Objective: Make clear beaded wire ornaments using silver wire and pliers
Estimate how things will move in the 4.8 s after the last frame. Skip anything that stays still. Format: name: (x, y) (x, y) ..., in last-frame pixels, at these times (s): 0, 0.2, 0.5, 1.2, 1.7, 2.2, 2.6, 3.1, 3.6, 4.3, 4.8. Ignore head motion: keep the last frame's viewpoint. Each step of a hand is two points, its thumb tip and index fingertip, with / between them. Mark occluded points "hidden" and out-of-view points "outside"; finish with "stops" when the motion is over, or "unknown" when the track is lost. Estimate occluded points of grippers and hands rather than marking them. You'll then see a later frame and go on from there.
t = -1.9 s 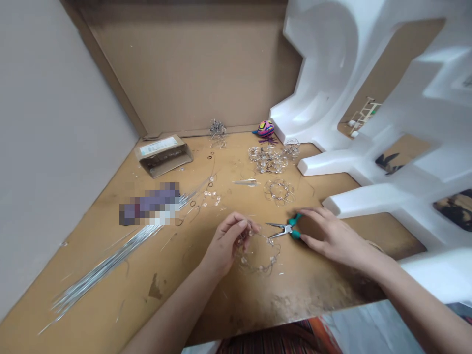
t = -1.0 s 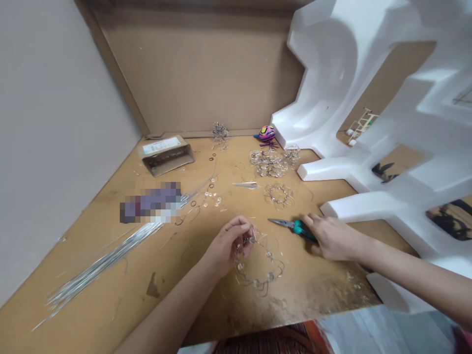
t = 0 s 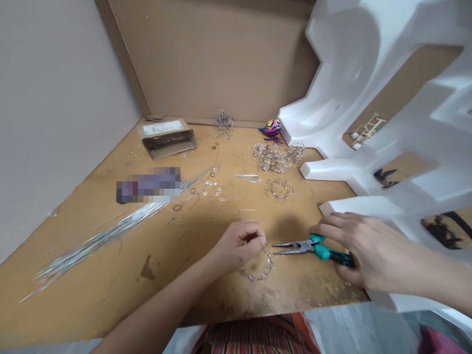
teal-handled needle-nose pliers: (316, 247) (313, 247) (308, 248) (308, 249) (311, 255) (315, 256) (314, 253) (309, 246) (302, 247) (304, 237) (303, 237)
clear beaded wire ring ornament: (257, 262) (256, 262) (257, 263) (258, 266) (258, 268) (258, 268) (258, 265) (261, 256) (261, 255) (262, 237) (261, 239)
left hand: (264, 240)/(261, 252) (265, 242)/(262, 254) (265, 243)/(262, 254) (266, 245)/(264, 257) (267, 245)/(262, 256) (265, 241)/(262, 253) (266, 234)/(262, 245) (266, 227)/(271, 240) (263, 231)/(274, 241) (260, 220)/(260, 232) (256, 217)/(259, 231)

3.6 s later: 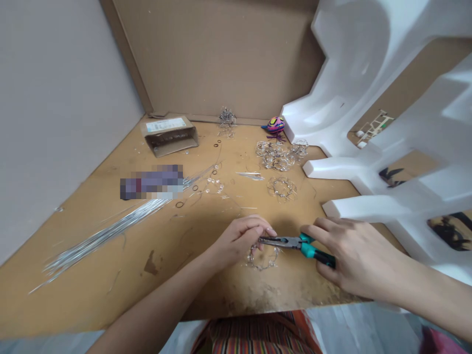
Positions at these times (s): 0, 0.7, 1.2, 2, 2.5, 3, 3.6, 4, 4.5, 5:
teal-handled needle-nose pliers: (305, 245) (307, 236) (306, 235) (305, 239) (306, 241) (306, 243) (305, 244) (328, 232) (296, 226) (309, 222)
clear beaded wire ring ornament: (263, 253) (264, 235) (263, 237) (264, 236) (265, 236) (264, 233) (263, 230) stops
left hand: (265, 229)/(276, 239) (262, 218)/(262, 230) (258, 215)/(261, 228) (257, 218)/(259, 232) (257, 220)/(260, 233) (257, 222)/(260, 232) (256, 223)/(260, 233) (246, 204)/(248, 216) (255, 211)/(257, 220) (257, 210)/(262, 221)
right hand: (322, 254)/(311, 243) (322, 246)/(308, 231) (318, 246)/(307, 230) (316, 248)/(307, 231) (315, 248)/(307, 233) (319, 254)/(308, 235) (314, 255)/(306, 236) (333, 247)/(320, 229) (293, 232)/(290, 217) (281, 219)/(278, 204)

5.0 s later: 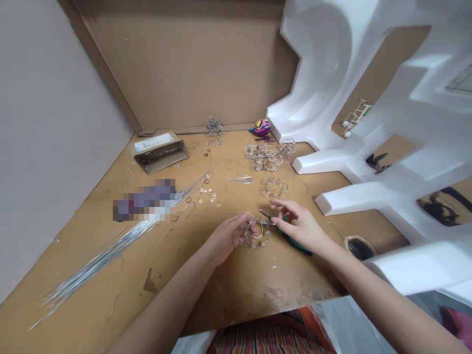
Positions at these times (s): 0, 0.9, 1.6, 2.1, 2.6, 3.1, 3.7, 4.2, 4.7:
clear beaded wire ring ornament: (253, 232) (254, 230) (253, 229) (255, 225) (256, 221) (255, 225) (255, 232) (258, 234) (260, 230)
left hand: (249, 215)/(255, 224) (250, 216)/(257, 217) (247, 213)/(260, 217) (244, 211)/(249, 214) (245, 220)/(242, 213) (247, 218)/(244, 222) (246, 227)/(253, 215) (252, 226)/(262, 217) (249, 219)/(253, 213)
right hand: (273, 220)/(269, 206) (262, 222)/(250, 214) (262, 216)/(259, 216) (263, 214)/(263, 213) (264, 209)/(264, 210) (261, 212)/(263, 213) (257, 227)/(247, 215) (257, 225)/(251, 218) (260, 213)/(257, 218)

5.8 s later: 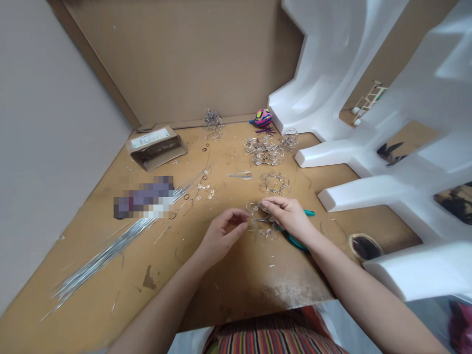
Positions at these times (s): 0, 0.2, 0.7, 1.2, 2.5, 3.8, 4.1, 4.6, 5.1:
clear beaded wire ring ornament: (261, 220) (261, 220) (261, 224) (258, 225) (257, 230) (263, 218) (255, 220) (253, 225) (252, 226)
left hand: (248, 224)/(248, 219) (247, 224)/(249, 219) (252, 231)/(254, 204) (250, 227)/(257, 206) (249, 226)/(246, 215) (262, 242)/(254, 204) (264, 241)/(241, 198) (249, 232)/(250, 219) (254, 236)/(241, 198)
right hand: (262, 202)/(258, 206) (263, 201)/(259, 204) (261, 206)/(257, 212) (266, 207)/(255, 200) (257, 228)/(254, 225) (265, 212)/(267, 208) (263, 222)/(259, 219) (258, 234)/(255, 236) (259, 237)/(256, 239)

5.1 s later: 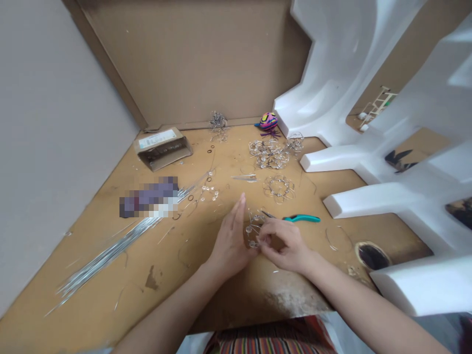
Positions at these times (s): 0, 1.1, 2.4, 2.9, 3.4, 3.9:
left hand: (258, 240)/(247, 201) (270, 255)/(258, 207) (270, 250)/(253, 207) (270, 252)/(251, 206) (271, 251)/(251, 205) (264, 252)/(248, 200)
right hand: (264, 242)/(261, 243) (267, 240)/(266, 236) (257, 260)/(248, 212) (252, 249)/(248, 215) (252, 242)/(249, 221) (253, 256)/(248, 213)

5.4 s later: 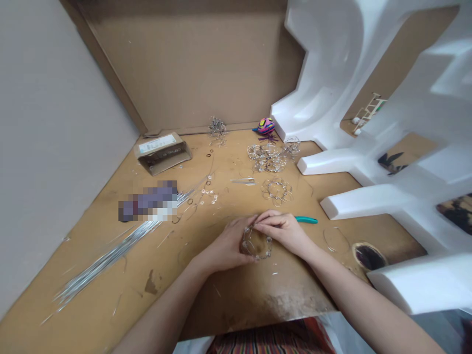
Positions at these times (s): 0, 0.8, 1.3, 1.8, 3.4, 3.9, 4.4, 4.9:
clear beaded wire ring ornament: (257, 242) (251, 244) (248, 248) stops
short silver wire piece: hidden hidden hidden hidden (256, 206) (259, 204) (263, 196) (262, 197)
left hand: (258, 261)/(261, 217) (239, 229)/(238, 207) (222, 207)/(224, 201) (227, 209)/(229, 204) (261, 206)/(253, 208) (261, 204)/(254, 204) (269, 194)/(260, 197) (267, 193)/(259, 198)
right hand: (256, 227)/(252, 230) (252, 232)/(247, 226) (247, 183)/(247, 177) unknown

